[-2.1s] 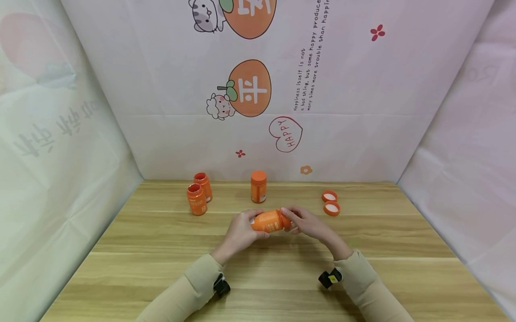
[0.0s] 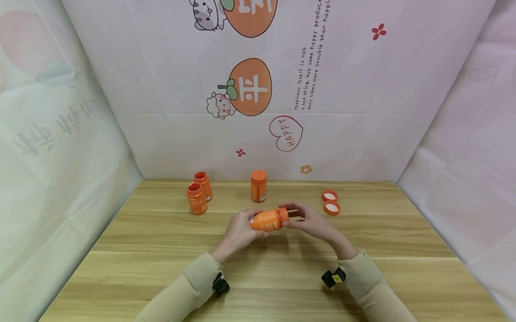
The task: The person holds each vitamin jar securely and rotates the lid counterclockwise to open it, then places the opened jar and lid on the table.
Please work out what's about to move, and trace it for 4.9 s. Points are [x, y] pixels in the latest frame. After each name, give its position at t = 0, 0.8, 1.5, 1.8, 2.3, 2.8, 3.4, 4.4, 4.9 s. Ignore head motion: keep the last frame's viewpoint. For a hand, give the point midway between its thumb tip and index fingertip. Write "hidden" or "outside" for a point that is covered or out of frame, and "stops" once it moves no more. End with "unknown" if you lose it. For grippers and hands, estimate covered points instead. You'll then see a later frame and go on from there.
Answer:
orange vitamin jar: [266, 220] [266, 220] [267, 221] [266, 220] [266, 220] [267, 220] [264, 219] [249, 212] [242, 209]
orange jar lid: [284, 216] [285, 217] [286, 218] [285, 217] [285, 216] [288, 215] [291, 213] [299, 214] [304, 216]
left hand: [272, 223] [272, 222] [272, 222] [272, 222] [272, 223] [271, 222] [269, 222] [255, 216] [248, 213]
right hand: [286, 215] [286, 213] [285, 211] [285, 213] [286, 214] [288, 214] [292, 213] [301, 214] [306, 215]

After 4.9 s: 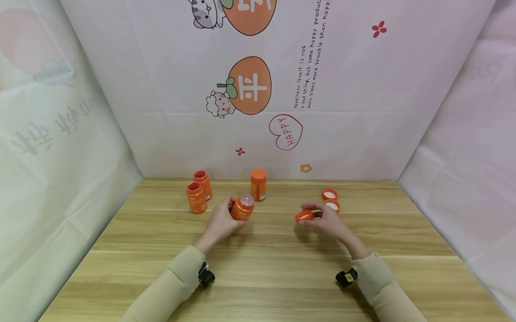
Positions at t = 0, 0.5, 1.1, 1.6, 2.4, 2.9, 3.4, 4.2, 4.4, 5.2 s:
orange vitamin jar: [242, 208] [232, 205] [223, 206] [218, 209] [207, 211] [202, 212] [198, 212] [192, 212] stops
orange jar lid: [304, 216] [310, 217] [316, 222] [323, 223] [331, 223] [333, 223] stops
left hand: [248, 212] [238, 209] [229, 208] [223, 210] [212, 211] [208, 212] [203, 212] [197, 212] stops
right hand: [306, 215] [311, 216] [318, 220] [325, 221] [334, 222] [336, 221] [337, 221] [340, 220] stops

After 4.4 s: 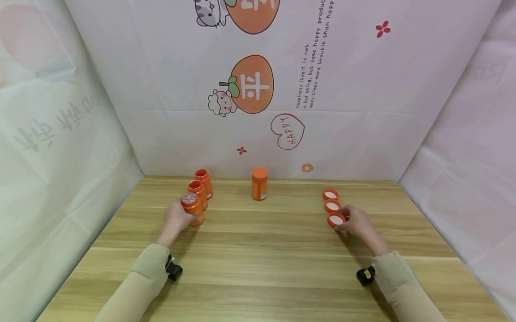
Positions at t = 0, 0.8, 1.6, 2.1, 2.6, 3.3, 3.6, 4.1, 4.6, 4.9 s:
left hand: [197, 211] [195, 210] [195, 218] [208, 223] [222, 219] [241, 207] [246, 200] [253, 191] [261, 184] [263, 184]
right hand: [342, 221] [345, 221] [350, 233] [345, 236] [330, 231] [315, 217] [308, 213] [301, 210] stops

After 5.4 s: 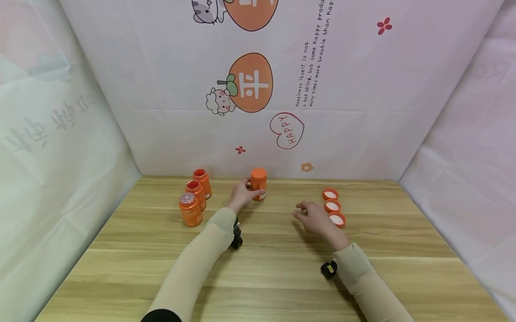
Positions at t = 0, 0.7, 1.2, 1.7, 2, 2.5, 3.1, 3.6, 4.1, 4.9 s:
orange vitamin jar: [259, 189] [257, 194] [258, 201] [262, 206] [264, 209] [266, 214] [267, 220] [267, 222] stops
orange jar lid: [259, 173] [258, 178] [262, 184] [268, 191] [270, 195] [276, 203] [280, 214] [282, 216] stops
left hand: [264, 185] [263, 192] [264, 199] [269, 206] [270, 209] [272, 216] [274, 223] [275, 225] stops
right hand: [299, 210] [298, 210] [296, 208] [295, 205] [292, 204] [289, 201] [281, 207] [279, 212] [281, 212] [279, 216]

